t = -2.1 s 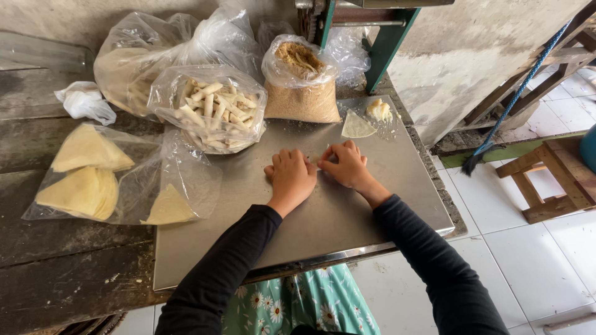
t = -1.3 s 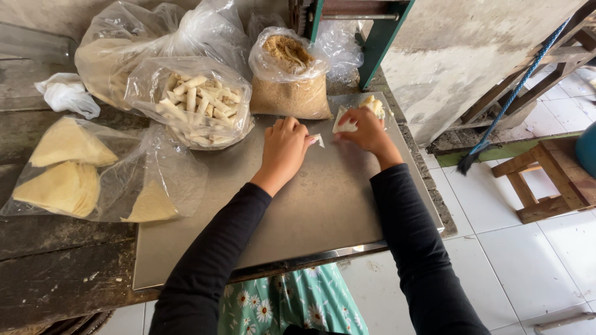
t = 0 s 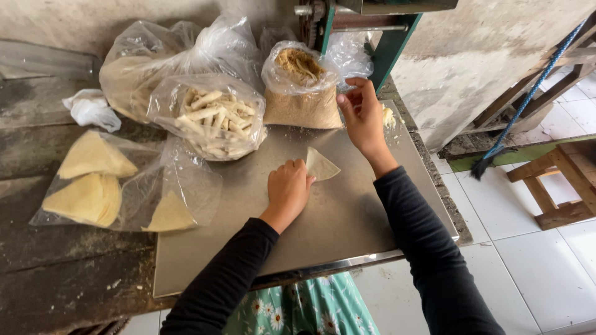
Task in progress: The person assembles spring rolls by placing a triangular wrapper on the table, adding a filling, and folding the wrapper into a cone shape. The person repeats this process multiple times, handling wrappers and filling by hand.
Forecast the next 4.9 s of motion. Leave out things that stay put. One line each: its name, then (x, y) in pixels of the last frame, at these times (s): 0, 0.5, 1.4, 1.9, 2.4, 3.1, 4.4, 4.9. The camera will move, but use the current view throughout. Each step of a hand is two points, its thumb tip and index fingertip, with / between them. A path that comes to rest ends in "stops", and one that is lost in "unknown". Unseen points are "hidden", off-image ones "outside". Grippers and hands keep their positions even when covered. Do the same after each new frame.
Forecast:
small wooden spoon: hidden hidden (308, 56) (328, 64) (330, 66) (333, 162) (335, 65) (317, 66)
left hand: (314, 177)/(302, 174) (304, 165)/(301, 165) (304, 164)/(300, 162) (304, 165)/(299, 161) (302, 164)/(298, 161) (298, 165)/(295, 159) (301, 161)/(299, 154) (306, 161)/(301, 160)
right hand: (337, 96)/(347, 84) (317, 79)/(307, 74) (303, 51)/(302, 44) (335, 37)/(331, 50) (354, 40)/(342, 51) (355, 146)/(343, 151) (348, 71)/(341, 64) (329, 162)/(337, 155)

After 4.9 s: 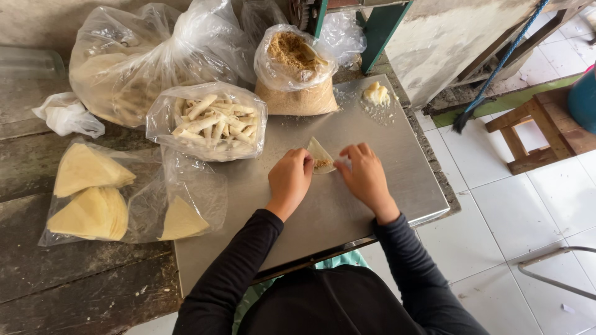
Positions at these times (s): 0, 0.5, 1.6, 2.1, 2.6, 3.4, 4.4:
left hand: (312, 161)/(307, 161) (313, 173)/(314, 167) (311, 169)/(312, 169) (313, 164)/(310, 164) (315, 158)/(308, 157) (315, 159)/(311, 158) (309, 139)/(305, 135)
right hand: (336, 162)/(344, 154) (338, 169)/(344, 167) (323, 169)/(318, 164) (323, 160)/(324, 157) (321, 157)/(325, 155) (322, 162)/(324, 154) (318, 130)/(326, 126)

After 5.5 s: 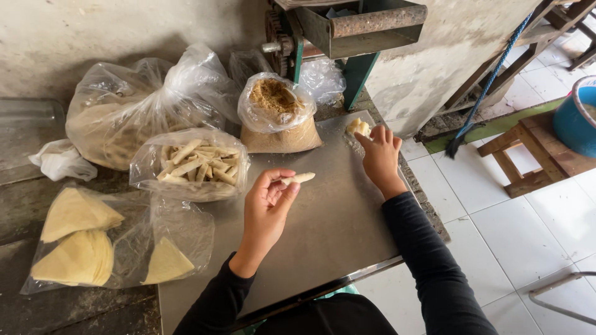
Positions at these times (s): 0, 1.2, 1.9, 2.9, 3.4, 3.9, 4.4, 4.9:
triangular spring roll wrapper: (297, 179) (298, 192) (298, 213) (285, 214) hidden hidden hidden hidden
open clear plastic bag of spring rolls: (192, 165) (192, 165) (192, 165) (192, 165) (196, 165) (190, 150) (192, 166) (192, 166)
left hand: (296, 185)/(293, 174) (302, 202)/(291, 189) (308, 222)/(289, 212) (288, 223)/(274, 214) (156, 168)/(98, 153) (124, 134)/(130, 133) (87, 283)/(71, 279) (120, 263)/(105, 262)
right hand: (373, 149)/(355, 133) (327, 193)/(323, 182) (313, 215)/(314, 209) (309, 208)/(303, 207) (242, 158)/(254, 112) (212, 101)/(224, 70) (186, 235)/(166, 226) (165, 260)/(157, 242)

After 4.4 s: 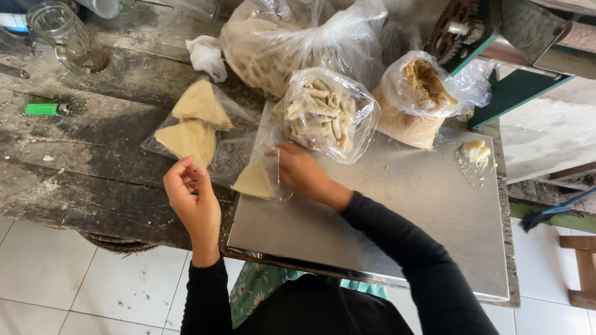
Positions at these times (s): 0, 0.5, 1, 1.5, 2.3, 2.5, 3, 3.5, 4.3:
triangular spring roll wrapper: (254, 181) (251, 181) (302, 175) (513, 183) (502, 186) (440, 148) (407, 154) (414, 189) (404, 164)
triangular spring roll wrapper: hidden hidden (302, 177) (513, 183) (502, 186) (439, 148) (407, 156) (413, 193) (404, 165)
left hand: (204, 167)/(193, 158) (236, 164)/(226, 157) (216, 170)/(208, 166) (255, 168)/(248, 161) (408, 194)/(409, 175) (414, 184)/(418, 179) (389, 153)/(394, 158) (402, 171)/(402, 165) (393, 164)/(390, 150)
right hand: (280, 168)/(268, 152) (252, 180)/(253, 162) (305, 162)/(297, 152) (525, 187)/(528, 179) (512, 175)/(513, 170) (453, 174)/(456, 154) (415, 179)/(416, 170) (405, 182)/(408, 176) (399, 185)/(406, 170)

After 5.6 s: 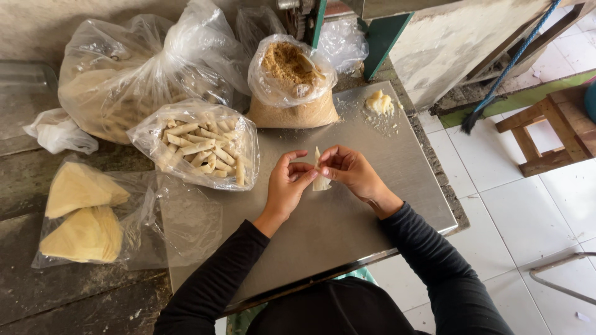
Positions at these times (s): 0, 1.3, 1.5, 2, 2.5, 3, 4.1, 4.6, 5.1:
triangular spring roll wrapper: (319, 171) (310, 169) (324, 162) (378, 113) (360, 138) stops
triangular spring roll wrapper: (321, 176) (359, 128) (359, 136) (360, 142) stops
left hand: (315, 171)/(307, 154) (313, 162)/(310, 160) (324, 156)/(321, 152) (366, 123)/(360, 123) (353, 151)/(346, 143) (357, 155)/(356, 144) (356, 158)/(359, 146) (354, 157)/(358, 146) (347, 161)/(340, 151)
right hand: (326, 168)/(322, 161) (361, 144)/(356, 139) (356, 156)/(357, 142) (392, 114)/(387, 113) (369, 134)/(372, 128) (405, 125)/(384, 108) (380, 133)/(355, 120) (378, 125)/(362, 111) (401, 142)/(380, 125)

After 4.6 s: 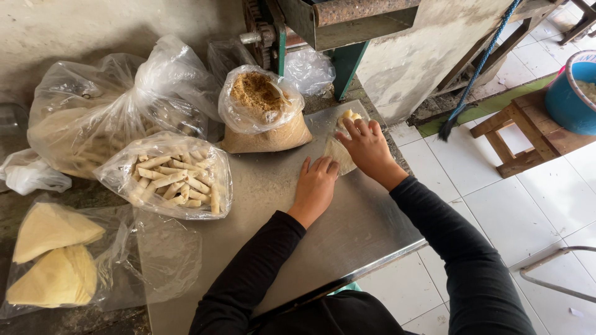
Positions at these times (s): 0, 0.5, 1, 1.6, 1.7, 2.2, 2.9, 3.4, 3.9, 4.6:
triangular spring roll wrapper: (339, 155) (339, 155) (337, 160) (346, 121) (342, 126) (300, 193) stops
small wooden spoon: (277, 93) (277, 93) (277, 93) (277, 93) (277, 93) (277, 93) (278, 84) (318, 121) (306, 194) (321, 168)
left hand: (333, 175)/(336, 165) (326, 180)/(318, 170) (317, 172)/(317, 171) (321, 178)/(327, 170) (319, 179)/(321, 169) (291, 199)/(286, 186) (278, 200)/(276, 190) (280, 203)/(277, 193) (282, 202)/(275, 191) (281, 196)/(279, 192)
right hand: (354, 142)/(337, 130) (376, 157)/(354, 142) (358, 174)/(348, 162) (353, 119)/(353, 117) (340, 131)/(341, 126) (295, 122)/(308, 96) (300, 66)/(291, 71) (347, 111)/(336, 116) (328, 191)/(321, 189) (345, 173)/(337, 168)

